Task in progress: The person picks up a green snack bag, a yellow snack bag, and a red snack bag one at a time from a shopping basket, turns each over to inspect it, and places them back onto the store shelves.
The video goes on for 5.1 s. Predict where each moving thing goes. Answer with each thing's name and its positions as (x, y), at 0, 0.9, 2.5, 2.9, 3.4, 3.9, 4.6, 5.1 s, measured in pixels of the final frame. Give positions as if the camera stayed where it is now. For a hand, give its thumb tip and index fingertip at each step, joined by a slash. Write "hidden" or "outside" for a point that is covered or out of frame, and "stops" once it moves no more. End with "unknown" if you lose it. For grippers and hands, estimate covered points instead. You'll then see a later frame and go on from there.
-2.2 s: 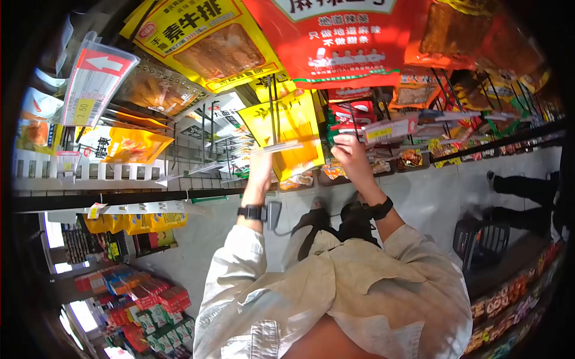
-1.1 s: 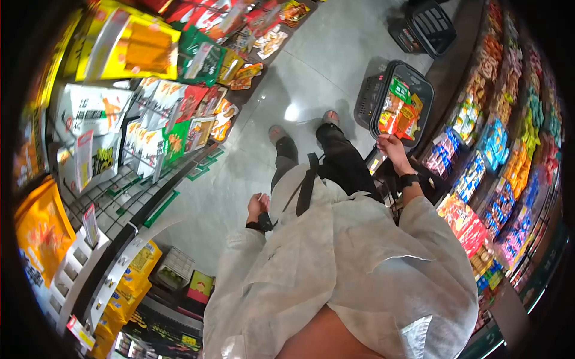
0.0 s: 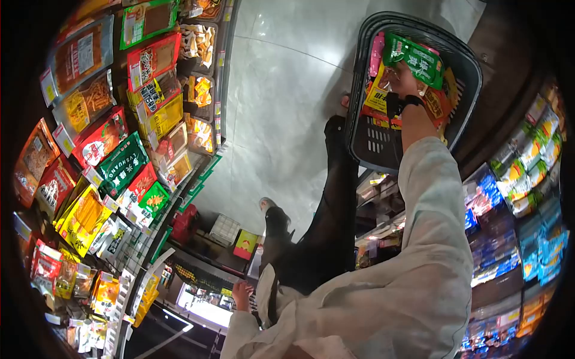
green snack bag: (414, 60) (194, 242) outside outside outside outside (146, 304) (170, 304)
left hand: (243, 282)/(244, 281) (217, 274)/(219, 270) outside outside outside outside (151, 298)/(147, 290) (174, 313)/(171, 304)
right hand: (398, 62)/(395, 58) (241, 253)/(239, 244) unknown

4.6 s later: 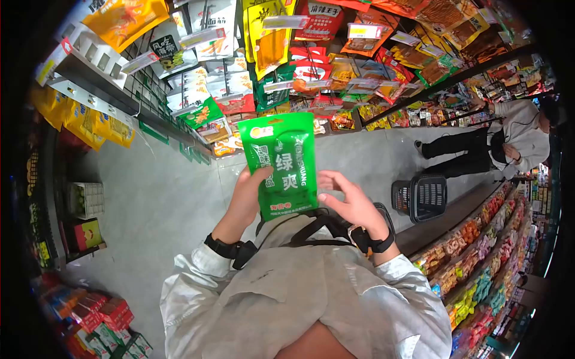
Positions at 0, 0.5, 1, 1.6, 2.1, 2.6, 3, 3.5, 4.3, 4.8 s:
green snack bag: (280, 165) (303, 207) (324, 196) (347, 284) (278, 285) (283, 244) (317, 194) (330, 180) (297, 219) (301, 237)
left hand: (269, 169)/(274, 160) (307, 216)/(302, 207) (345, 232)/(337, 212) (329, 301)/(334, 291) (282, 293)/(282, 287) (299, 268)/(293, 259) (343, 226)/(329, 211) (349, 209)/(336, 191) (305, 254)/(299, 233) (296, 270)/(293, 252)
right hand: (321, 199)/(320, 177) (337, 228)/(330, 219) (338, 213)/(335, 209) (332, 260)/(317, 258) (300, 286)/(299, 276) (320, 261)/(317, 249) (349, 215)/(344, 208) (361, 204)/(352, 197) (319, 255)/(312, 228) (313, 274)/(312, 249)

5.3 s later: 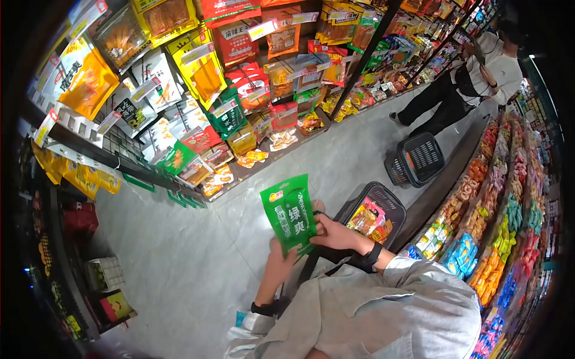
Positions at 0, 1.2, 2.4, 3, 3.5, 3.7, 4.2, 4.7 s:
green snack bag: (290, 215) (371, 113) (378, 68) (377, 64) stops
left hand: (294, 249)/(286, 234) (380, 111)/(376, 97) (369, 80)/(361, 80) (375, 80)/(367, 81) stops
right hand: (312, 244)/(311, 222) (374, 107)/(374, 104) (382, 65)/(384, 61) (384, 64)/(387, 61) (385, 64)/(387, 60) (386, 64)/(387, 59) (385, 62)/(387, 59) (384, 61)/(388, 51)

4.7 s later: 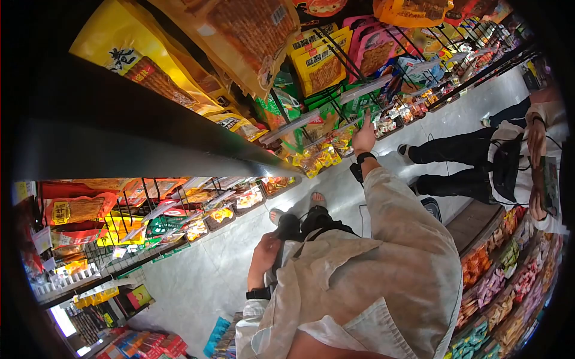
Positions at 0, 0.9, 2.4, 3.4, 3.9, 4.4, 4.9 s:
left hand: (280, 242)/(275, 234) (273, 248)/(273, 239) (215, 324)/(218, 319) (188, 310)/(190, 304) (192, 308)/(193, 303) (193, 321)/(193, 318) (197, 332)/(195, 329)
right hand: (358, 130)/(370, 110) (340, 186)/(340, 183) (255, 335)/(254, 335) (244, 326)/(245, 323) (262, 331)/(262, 330) (291, 310)/(291, 309) (317, 285)/(327, 288)

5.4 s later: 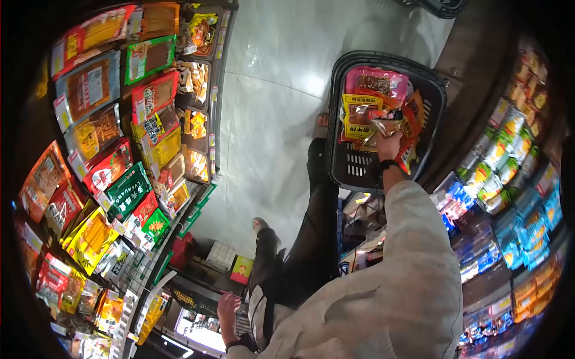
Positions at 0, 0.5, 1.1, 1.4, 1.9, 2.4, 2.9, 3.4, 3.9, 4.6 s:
clear snack bag with red and black top: (384, 128) (333, 202) (211, 322) (219, 324) (220, 330) (239, 331) (223, 334) (214, 329) (205, 322) (161, 303)
left hand: (231, 298)/(231, 293) (230, 301)/(226, 292) (237, 328)/(220, 316) (238, 330)/(225, 320) (239, 339)/(225, 330) (259, 344)/(249, 338) (245, 342)/(231, 333) (232, 334)/(221, 325) (218, 326)/(210, 316) (169, 307)/(167, 301)
right hand: (378, 131)/(395, 132) (327, 204)/(341, 184) (224, 332)/(209, 317) (239, 332)/(226, 322) (239, 330)/(227, 320) (264, 327)/(253, 319) (245, 338)/(233, 327) (226, 337)/(218, 328) (212, 330)/(205, 322) (165, 309)/(162, 297)

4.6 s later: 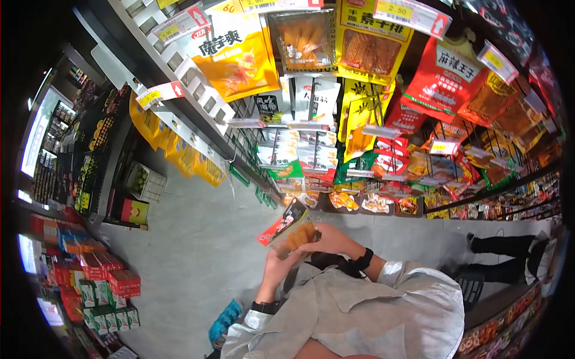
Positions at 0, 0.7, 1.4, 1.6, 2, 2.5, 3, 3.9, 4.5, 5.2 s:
clear snack bag with red and black top: (289, 232) (314, 166) (269, 69) (274, 64) (283, 51) (287, 46) (288, 41) (283, 48) (283, 49) (280, 52)
left hand: (300, 253)/(298, 244) (297, 199)/(299, 182) (248, 114)/(230, 76) (253, 110)/(236, 76) (261, 98)/(241, 62) (261, 95)/(241, 61) (251, 98)/(230, 62) (266, 96)/(242, 56) (272, 92)/(250, 53) (274, 92)/(254, 54)
right hand: (302, 249)/(302, 236) (315, 189)/(318, 177) (308, 53)/(309, 43) (311, 53)/(312, 46) (325, 23)/(320, 27) (330, 21)/(330, 21) (343, 28)/(341, 28) (323, 2)/outside (316, 2)/outside (311, 8)/outside

